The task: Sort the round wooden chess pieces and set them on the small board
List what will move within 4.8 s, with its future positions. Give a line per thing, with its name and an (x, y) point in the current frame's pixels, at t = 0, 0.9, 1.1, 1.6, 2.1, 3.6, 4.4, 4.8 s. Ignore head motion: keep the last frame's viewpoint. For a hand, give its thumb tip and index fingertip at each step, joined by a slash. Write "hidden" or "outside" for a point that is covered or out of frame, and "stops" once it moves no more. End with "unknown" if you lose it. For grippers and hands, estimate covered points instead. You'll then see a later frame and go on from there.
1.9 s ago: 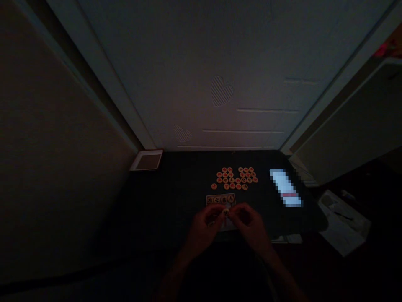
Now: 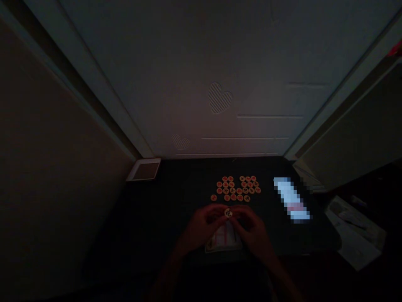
round wooden chess piece: (229, 213) (225, 239) (225, 242) (229, 238) (230, 238) (239, 226) (218, 231) (217, 231)
left hand: (228, 218)/(230, 210) (224, 239)/(226, 237) (222, 240)/(225, 239) (226, 243)/(228, 230) (227, 242)/(229, 231) (208, 229)/(208, 220) stops
right hand: (231, 220)/(230, 211) (229, 251)/(224, 241) (226, 255)/(223, 242) (232, 247)/(229, 236) (235, 244)/(230, 236) (243, 231)/(235, 223) (220, 240)/(215, 236) (222, 238)/(217, 233)

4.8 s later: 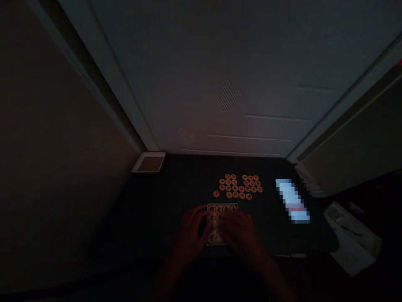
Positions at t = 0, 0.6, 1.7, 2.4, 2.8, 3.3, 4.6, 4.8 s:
round wooden chess piece: (248, 190) (248, 190) (248, 190) (248, 190) (248, 187) (248, 187) (250, 193) (250, 200)
left hand: (208, 223)/(211, 214) (209, 223)/(211, 214) (207, 211)/(208, 203) (240, 181)/(242, 177) (249, 188)/(251, 185) (251, 189)/(247, 185) (253, 193)/(249, 187) (253, 201)/(250, 196)
right hand: (223, 232)/(218, 228) (223, 231)/(216, 227) (251, 219)/(248, 216) (252, 217)/(249, 215) (258, 215)/(254, 213) (258, 215)/(254, 214) (261, 213)/(256, 209) (261, 209)/(256, 205)

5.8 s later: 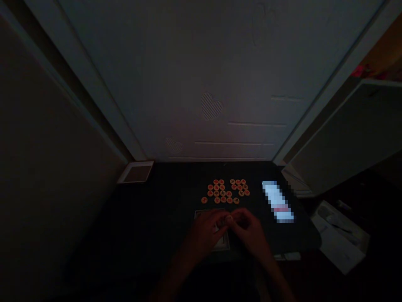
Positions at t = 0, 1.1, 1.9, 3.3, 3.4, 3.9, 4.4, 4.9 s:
round wooden chess piece: (229, 218) (225, 221) (225, 221) (230, 219) (231, 220) (225, 218) (215, 224) (214, 225)
left hand: (228, 226)/(230, 217) (223, 227)/(228, 217) (223, 225)/(226, 217) (197, 222)/(200, 219) (191, 226)/(195, 219) (194, 233)/(199, 222) stops
right hand: (228, 220)/(230, 219) (229, 221)/(227, 219) (228, 225)/(225, 218) (231, 221)/(229, 215) (233, 219)/(231, 215) (225, 224)/(225, 214) (217, 233)/(214, 226) (217, 231)/(215, 227)

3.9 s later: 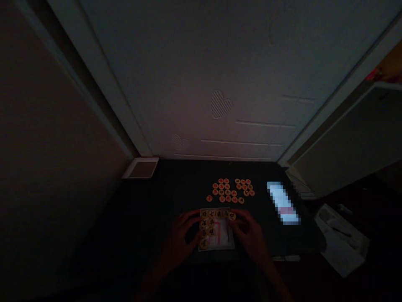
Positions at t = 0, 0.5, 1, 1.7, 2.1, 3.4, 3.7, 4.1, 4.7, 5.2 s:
round wooden chess piece: (231, 216) (220, 222) stops
round wooden chess piece: (241, 200) (241, 200) (241, 200) (241, 200) (241, 200) (241, 200) (241, 201) (241, 202) (242, 209) (234, 219)
left hand: (199, 231)/(204, 220) (199, 231)/(204, 222) (199, 230)/(204, 222) (199, 230)/(204, 222) (199, 230)/(204, 222) (199, 229)/(203, 220) (198, 229)/(203, 220) (199, 230)/(203, 219) (199, 229)/(203, 219) (208, 224)/(210, 218)
right hand: (231, 223)/(231, 213) (222, 231)/(219, 225) (222, 229)/(220, 226) (222, 229)/(218, 226) (221, 228)/(219, 226) (244, 214)/(243, 205) (242, 210)/(240, 202) (241, 206)/(242, 199) (242, 213)/(243, 205) (235, 225)/(234, 214)

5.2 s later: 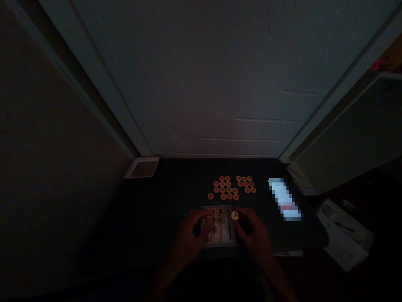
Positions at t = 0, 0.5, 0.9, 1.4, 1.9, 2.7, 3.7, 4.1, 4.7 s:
round wooden chess piece: (235, 216) (224, 221) (223, 223) (224, 223) (226, 225) (226, 228) (223, 227) stops
left hand: (210, 222)/(212, 215) (225, 223)/(225, 222) (220, 222)/(223, 221) (221, 227)/(225, 220) (226, 227)/(228, 223) (224, 224)/(228, 221) (226, 233)/(227, 225) (224, 233)/(226, 223) (221, 230)/(223, 221)
right hand: (237, 222)/(235, 211) (228, 233)/(224, 220) (226, 230)/(224, 220) (226, 230)/(225, 220) (227, 226)/(227, 223) (228, 233)/(225, 223) (225, 228)/(227, 229) (226, 225)/(226, 225) (227, 225)/(226, 224)

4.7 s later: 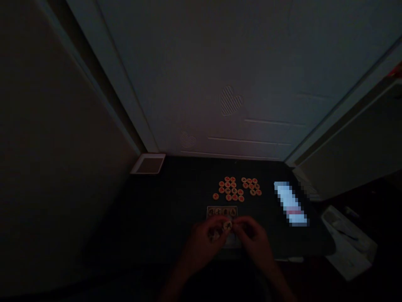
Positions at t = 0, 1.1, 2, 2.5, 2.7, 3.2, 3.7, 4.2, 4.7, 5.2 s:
round wooden chess piece: (228, 226) (241, 220) (226, 228) stops
left hand: (228, 230)/(229, 221) (204, 219)/(207, 216) (206, 222)/(210, 220) stops
right hand: (234, 226)/(232, 225) (240, 225)/(239, 219) (231, 232)/(226, 230) (232, 230)/(228, 228) (229, 234)/(227, 231) (231, 234)/(227, 233) (230, 235)/(225, 229) (230, 234)/(226, 228) (237, 234)/(233, 232) (234, 232)/(230, 228)

